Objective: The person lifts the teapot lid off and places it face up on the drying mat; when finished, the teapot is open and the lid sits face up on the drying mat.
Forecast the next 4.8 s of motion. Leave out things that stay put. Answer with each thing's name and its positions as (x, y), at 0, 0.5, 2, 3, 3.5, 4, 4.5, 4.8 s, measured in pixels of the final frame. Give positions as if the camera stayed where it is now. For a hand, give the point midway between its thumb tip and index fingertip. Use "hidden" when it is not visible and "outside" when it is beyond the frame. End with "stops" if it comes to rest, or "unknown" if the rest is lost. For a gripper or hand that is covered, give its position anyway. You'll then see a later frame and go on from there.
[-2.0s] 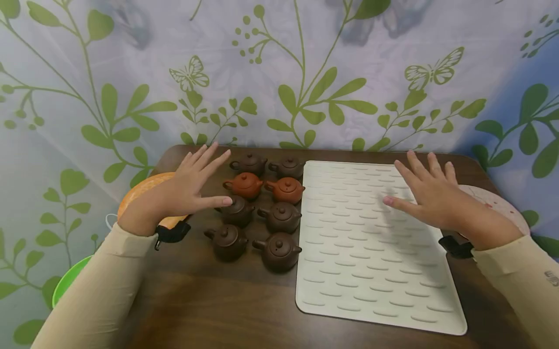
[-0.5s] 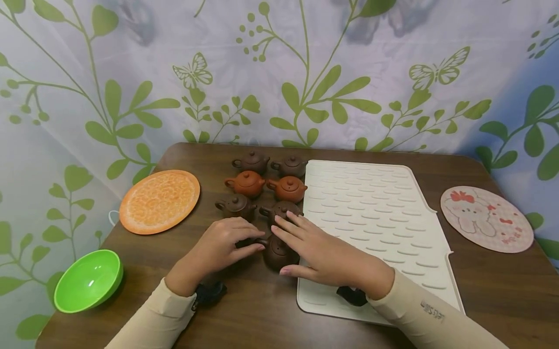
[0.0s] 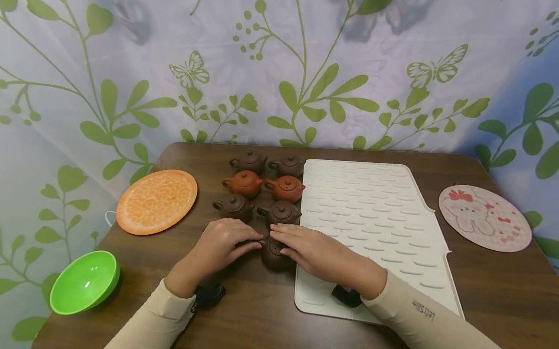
dark brown teapot lid: (276, 247) (276, 247) (281, 244) (323, 217) (358, 219) (399, 228) (417, 255) (416, 262)
right hand: (280, 245) (279, 244) (282, 245) (332, 209) (360, 218) (400, 227) (418, 254) (419, 262)

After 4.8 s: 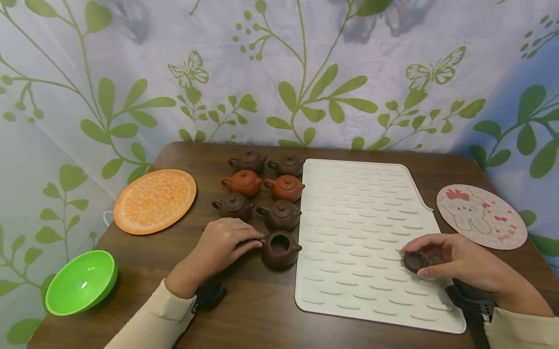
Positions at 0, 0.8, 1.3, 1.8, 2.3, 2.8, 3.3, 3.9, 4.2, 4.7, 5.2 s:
right hand: (418, 261) (416, 258) (417, 257) (419, 253) (414, 243) (382, 234) (325, 223) (284, 207) stops

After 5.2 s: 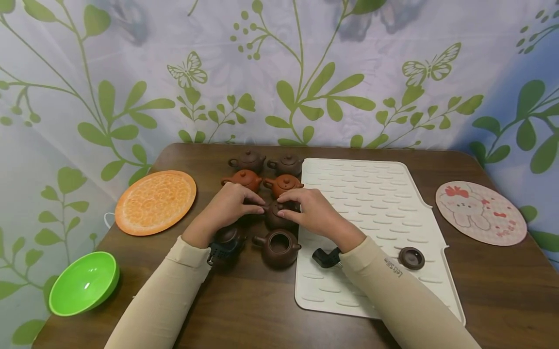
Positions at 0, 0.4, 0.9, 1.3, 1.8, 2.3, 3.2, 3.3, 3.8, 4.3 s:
dark brown teapot lid: (282, 207) (282, 206) (282, 206) (282, 205) (283, 205) (284, 202) (297, 195) (303, 194) (354, 197) (395, 213)
right hand: (281, 208) (281, 208) (281, 207) (281, 207) (280, 206) (281, 202) (301, 191) (306, 191) (353, 198) (397, 212)

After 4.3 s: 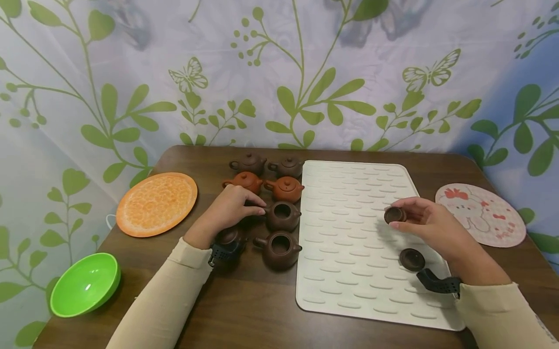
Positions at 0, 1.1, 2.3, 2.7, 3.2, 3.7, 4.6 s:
dark brown teapot lid: (395, 215) (402, 235) stops
left hand: (270, 210) (270, 210) (270, 212) (266, 205) (273, 187) stops
right hand: (396, 214) (405, 235) (409, 223) (405, 217) (354, 199) (301, 183) (288, 181)

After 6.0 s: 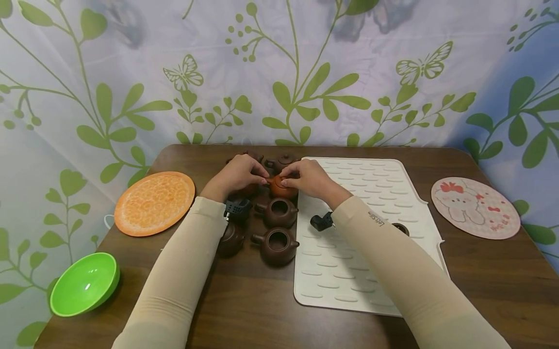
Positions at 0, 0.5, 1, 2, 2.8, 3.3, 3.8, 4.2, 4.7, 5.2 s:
orange-red teapot lid: (283, 179) (285, 178) (301, 178) (358, 173) (386, 197) (390, 203) stops
right hand: (284, 180) (287, 177) (306, 178) (361, 172) (387, 196) (394, 203) (396, 203) (400, 200) (403, 192) (392, 183)

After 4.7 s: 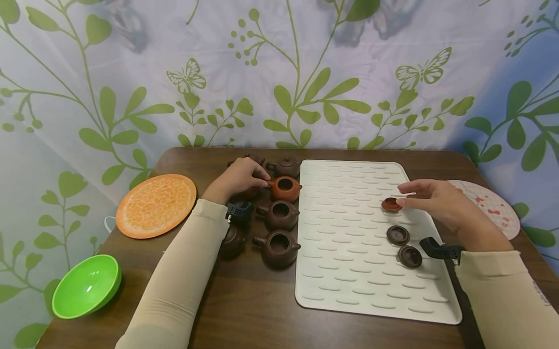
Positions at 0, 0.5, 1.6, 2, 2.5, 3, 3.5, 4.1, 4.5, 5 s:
left hand: (272, 184) (271, 178) (282, 158) (281, 161) (278, 163) (277, 166) stops
right hand: (403, 195) (392, 186) (302, 157) (292, 155) (291, 160) (294, 160) (292, 160) (290, 160) (289, 158) (291, 155)

